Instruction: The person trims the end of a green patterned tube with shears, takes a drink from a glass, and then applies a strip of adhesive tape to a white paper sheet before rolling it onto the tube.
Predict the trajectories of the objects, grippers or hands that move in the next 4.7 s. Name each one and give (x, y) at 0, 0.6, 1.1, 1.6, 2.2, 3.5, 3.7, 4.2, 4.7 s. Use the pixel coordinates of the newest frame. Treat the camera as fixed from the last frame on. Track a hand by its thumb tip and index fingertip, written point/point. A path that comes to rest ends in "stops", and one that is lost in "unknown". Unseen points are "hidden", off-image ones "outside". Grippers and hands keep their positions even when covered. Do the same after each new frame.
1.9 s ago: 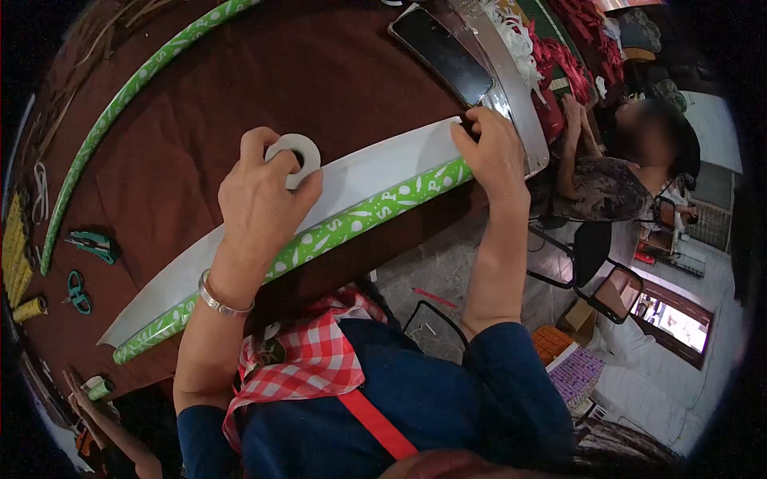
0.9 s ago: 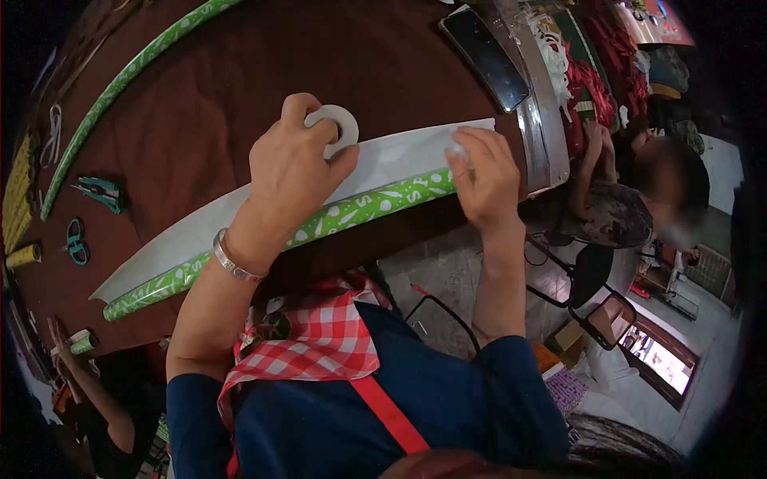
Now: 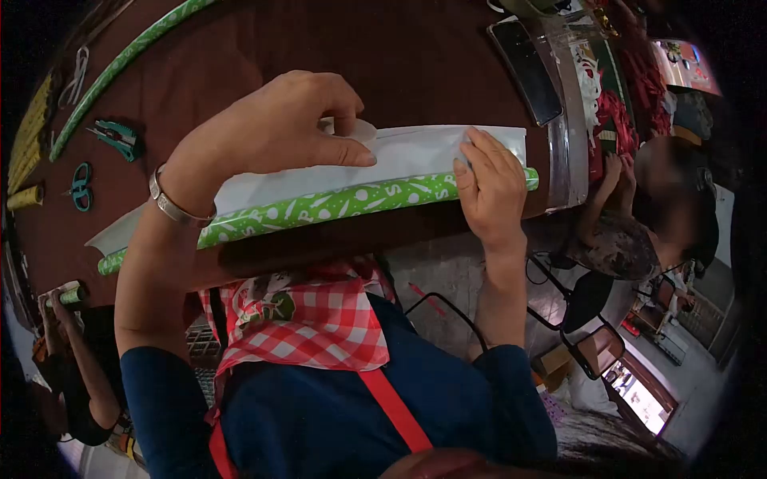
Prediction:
white tape roll: (351, 132) (386, 96) (356, 99) (134, 203) (111, 249) (126, 237) (127, 237) (129, 233) (130, 227)
left hand: (363, 155)/(334, 128) (405, 79)/(374, 89) (409, 58)/(390, 78) (118, 193)/(136, 193) (118, 228)/(116, 222) (130, 215)/(125, 213) (129, 217)/(124, 215) (130, 213)/(125, 215) (133, 211)/(128, 214)

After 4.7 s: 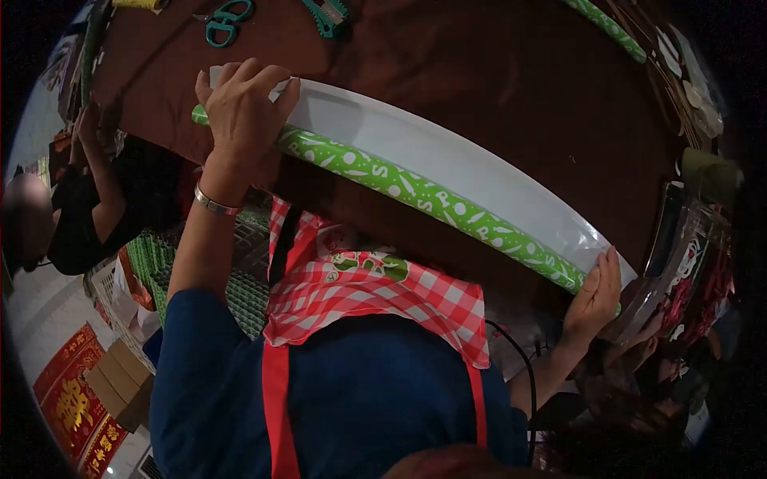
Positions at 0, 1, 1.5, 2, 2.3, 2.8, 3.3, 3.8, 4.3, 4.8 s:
white tape roll: (274, 93) hidden hidden hidden (172, 90) (162, 80) (179, 73) (189, 70) (197, 69) hidden
left hand: (290, 81)/(281, 78) (295, 82)/(285, 79) (291, 86)/(292, 65) (228, 91)/(233, 69) (166, 83)/(182, 74) (174, 77)/(179, 67) (186, 72)/(185, 65) (193, 71)/(188, 64) (197, 68)/(193, 64) (191, 72)/(188, 70)
right hand: (597, 270)/(604, 253) (569, 256)/(585, 237) (297, 164)/(307, 103) (303, 163)/(309, 103) (305, 163)/(313, 104) (302, 163)/(310, 105) (302, 164)/(310, 106) (301, 165)/(308, 105) (301, 165)/(308, 108) (238, 60)/(231, 35)

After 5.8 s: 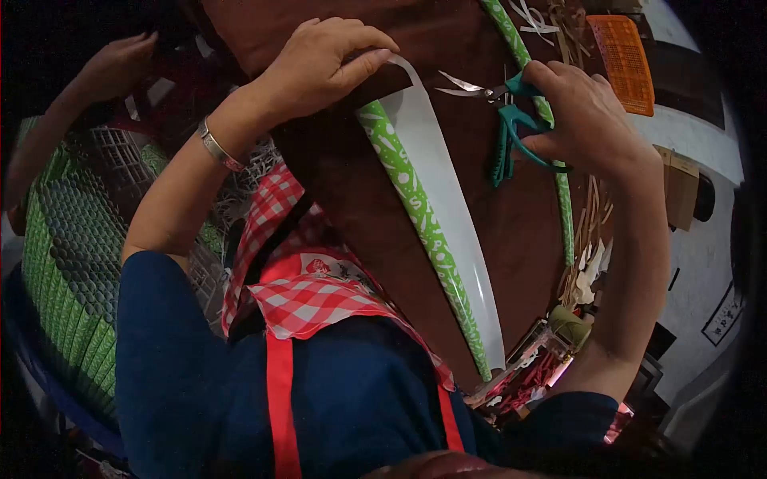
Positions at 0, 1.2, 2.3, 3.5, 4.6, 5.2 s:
teal-handled shears: (506, 98) (484, 92) (486, 97) (458, 61) stops
long brown strip: hidden hidden hidden hidden (570, 276) (466, 319)
left hand: (378, 54)/(385, 46) (405, 68)/(409, 60) (405, 66)/(412, 60) (468, 44)/(471, 27) (457, 308)/(465, 309) (469, 321)/(468, 317)
right hand: (538, 126)/(534, 77) (527, 102)/(512, 64) (519, 105)/(512, 70) (486, 289)/(501, 281) (557, 301)/(553, 302) (463, 341)/(467, 342)

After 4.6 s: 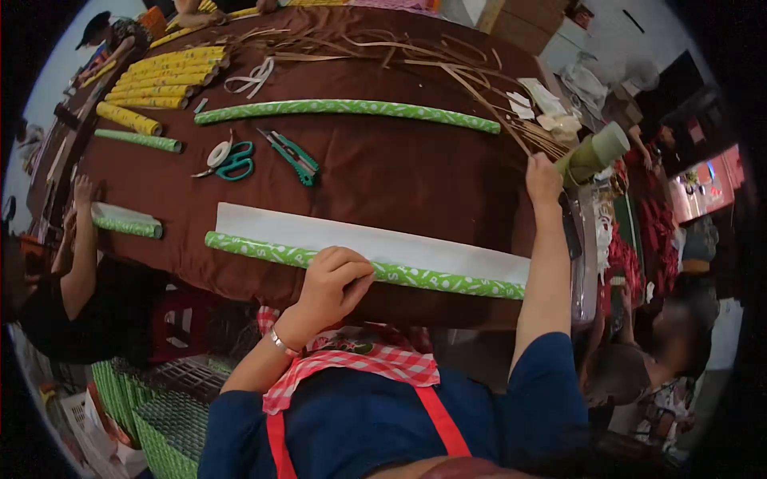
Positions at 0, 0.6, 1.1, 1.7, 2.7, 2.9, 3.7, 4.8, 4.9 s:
long brown strip: (509, 129) (348, 276) (286, 272) (325, 330) (455, 288) (455, 287) (441, 281) (458, 306) (458, 303)
partly rolled green patterned paper sheet: (381, 255) (381, 255) (381, 255) (381, 255) (381, 255) (381, 255) (425, 275) (428, 282) (435, 282)
left hand: (366, 275)/(366, 269) (343, 276)/(354, 273) (137, 281)/(143, 273) (251, 265)/(222, 234) (439, 282)/(436, 278) (433, 292)/(444, 272) (405, 295)/(423, 279) (419, 285)/(428, 272) (436, 262)/(442, 253)
right hand: (529, 158)/(533, 163) (377, 294)/(378, 291) (472, 263)/(472, 261) (428, 290)/(421, 287) (469, 290)/(474, 285) (483, 288)/(489, 286) (477, 272)/(482, 264) (519, 291)/(522, 291) (520, 289)/(522, 289)

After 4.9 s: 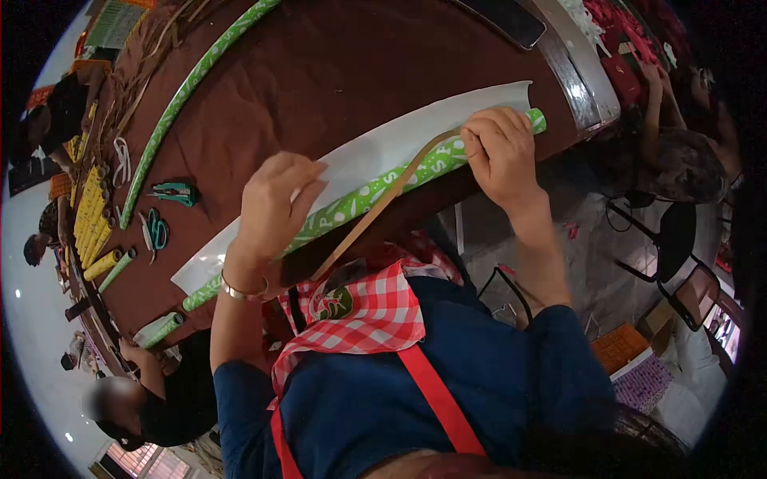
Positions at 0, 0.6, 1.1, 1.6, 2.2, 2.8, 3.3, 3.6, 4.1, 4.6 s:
long brown strip: (381, 206) (390, 193) (360, 208) (417, 174) stops
partly rolled green patterned paper sheet: (360, 186) (378, 164) stops
left hand: (319, 182)/(320, 164) (384, 95)/(384, 86) (493, 123)/(494, 111) (493, 81)/(498, 75) (511, 77)/(506, 70) (509, 72)/(506, 66) (509, 68)/(504, 61) (509, 69)/(501, 62) (265, 18)/(265, 16) (495, 60)/(492, 58)
right hand: (464, 131)/(470, 129) (464, 130)/(469, 128) (461, 129)/(468, 122) (482, 119)/(492, 120) (486, 120)/(493, 118) stops

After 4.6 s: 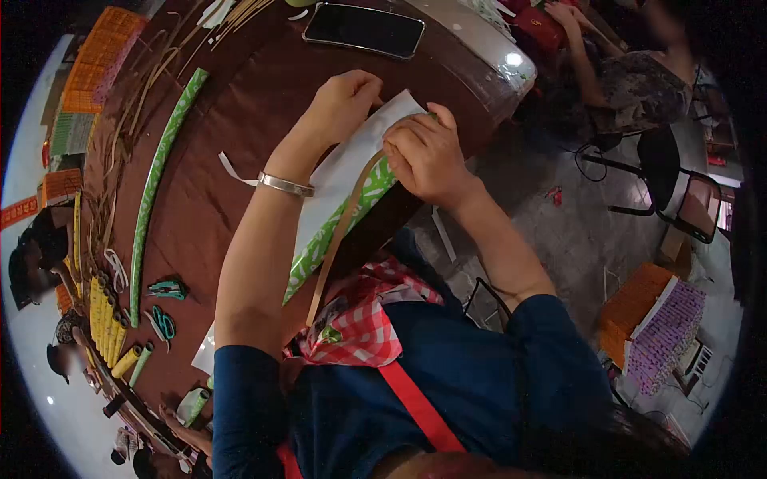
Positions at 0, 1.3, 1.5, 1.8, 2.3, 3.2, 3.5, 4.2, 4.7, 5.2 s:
long brown strip: (343, 223) (344, 216) (343, 216) (343, 218) (345, 222) (313, 193) (315, 185) (317, 176) stops
left hand: (377, 85)/(378, 81) (371, 103)/(403, 87) (366, 103)/(401, 86) (353, 101)/(403, 84) (349, 126)/(350, 105) (286, 220)/(287, 216) (284, 213)/(286, 212) stops
right hand: (388, 146)/(391, 143) (387, 148)/(391, 145) (386, 148)/(391, 145) (386, 147)/(393, 145) (386, 146)/(392, 142) (401, 117)/(405, 112) (427, 86)/(433, 84) (419, 75)/(423, 72) stops

